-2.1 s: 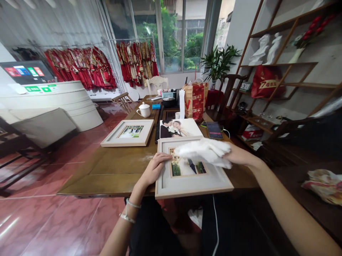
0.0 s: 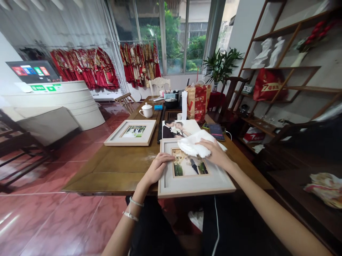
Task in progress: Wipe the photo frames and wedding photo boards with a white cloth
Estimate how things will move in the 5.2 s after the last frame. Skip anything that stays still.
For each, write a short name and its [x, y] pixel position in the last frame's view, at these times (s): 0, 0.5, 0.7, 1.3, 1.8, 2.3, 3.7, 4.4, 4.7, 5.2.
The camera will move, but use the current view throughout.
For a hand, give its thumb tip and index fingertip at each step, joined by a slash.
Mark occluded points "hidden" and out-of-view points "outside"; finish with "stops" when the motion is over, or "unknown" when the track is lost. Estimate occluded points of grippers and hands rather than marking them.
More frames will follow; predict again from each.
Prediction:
white cloth: [199, 144] [205, 176] [202, 165] [204, 186] [210, 147] [214, 158] [203, 185] [208, 187] [217, 155] [210, 163]
left hand: [168, 161]/[177, 160] [168, 162]/[177, 160] [167, 161]/[176, 156] [167, 163]/[173, 151] stops
right hand: [204, 155]/[196, 146] [216, 190]/[205, 177] [213, 173]/[204, 163] [217, 195]/[202, 178] [206, 157]/[197, 147] [220, 170]/[203, 157] [210, 200]/[189, 192] [215, 210]/[188, 190] [220, 168]/[202, 156] [215, 179]/[196, 165]

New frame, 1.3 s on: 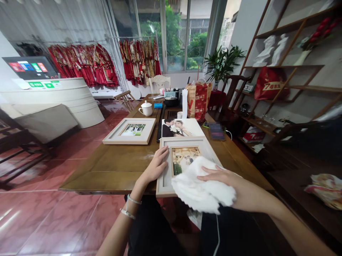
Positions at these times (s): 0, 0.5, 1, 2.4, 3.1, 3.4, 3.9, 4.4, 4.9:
white cloth: [203, 186] [210, 146] [213, 157] [202, 185] [207, 187] [216, 154] [209, 162] [200, 139] [209, 184]
right hand: [216, 195]/[201, 178] [205, 156]/[196, 146] [219, 170]/[202, 156] [209, 201]/[188, 192] [213, 211]/[187, 190] [219, 167]/[201, 155] [214, 178]/[195, 165] [199, 149]/[189, 137] [215, 200]/[191, 189]

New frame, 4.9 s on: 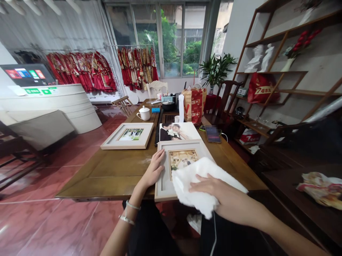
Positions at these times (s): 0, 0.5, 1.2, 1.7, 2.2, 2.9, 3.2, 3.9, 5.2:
white cloth: [205, 185] [193, 185] [172, 142] [196, 147] [196, 159] [196, 186] [208, 150] [204, 174] [189, 171]
right hand: [211, 200]/[187, 191] [200, 199]/[178, 192] [171, 152]/[160, 147] [193, 158]/[182, 149] unknown

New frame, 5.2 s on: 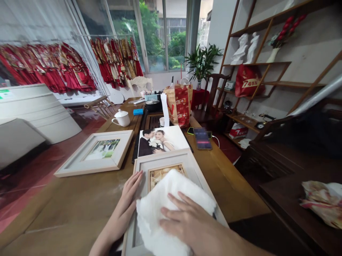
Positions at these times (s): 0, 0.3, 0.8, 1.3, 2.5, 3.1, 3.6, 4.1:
white cloth: [172, 210] [200, 197] [170, 184] [191, 176] [163, 192] [226, 185] [221, 186] [221, 186]
light wooden frame with golden wedding photo: [170, 192] [168, 195] [167, 200] [169, 198] [166, 196] [168, 196] [145, 209] [100, 186]
left hand: [138, 195]/[143, 176] [137, 197]/[143, 177] [137, 198]/[141, 177] [136, 198]/[141, 177] [131, 190]/[128, 172] [135, 188]/[127, 175] [99, 206]/[91, 192] [18, 215]/[64, 190]
right hand: [175, 250]/[159, 227] [212, 212]/[190, 205] [167, 213]/[153, 189] [191, 197]/[175, 182] [173, 222]/[150, 208] [241, 205]/[233, 190] [205, 203]/[197, 181] [147, 188]/[149, 184]

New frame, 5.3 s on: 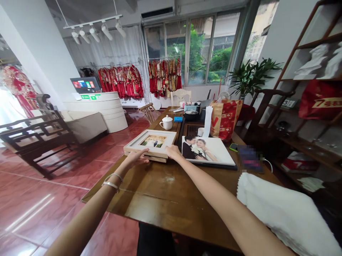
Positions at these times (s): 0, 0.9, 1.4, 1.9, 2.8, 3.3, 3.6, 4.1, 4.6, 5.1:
white cloth: [283, 213] [283, 213] [283, 213] [283, 213] [270, 207] [263, 204] [262, 205] [263, 204] [250, 185] [246, 201]
white wedding portrait board: [206, 151] [207, 150] [209, 149] [210, 144] [215, 212] [221, 206] [220, 207] [223, 208] stops
left hand: [149, 150]/[146, 151] [184, 153]/[182, 154] [191, 141]/[189, 144] [183, 139]/[185, 138] [177, 193]/[180, 187] [188, 189]/[188, 185] [188, 192]/[185, 187] [193, 197]/[193, 180] [194, 199]/[193, 178] [192, 195]/[193, 178]
right hand: [164, 149]/[166, 148] [226, 149]/[227, 146] unknown

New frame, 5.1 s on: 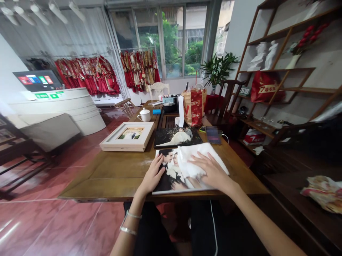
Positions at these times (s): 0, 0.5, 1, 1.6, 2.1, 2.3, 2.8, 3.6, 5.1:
white cloth: [201, 161] [197, 154] [207, 189] [197, 157] [195, 159] [192, 149] [198, 180] [191, 191] [189, 190]
right hand: [206, 178]/[188, 162] [199, 166]/[187, 153] [217, 209]/[191, 187] [198, 172]/[185, 158] [192, 172]/[183, 157] [191, 159]/[182, 148] [204, 199]/[185, 178] [199, 214]/[175, 187] [194, 213]/[176, 188]

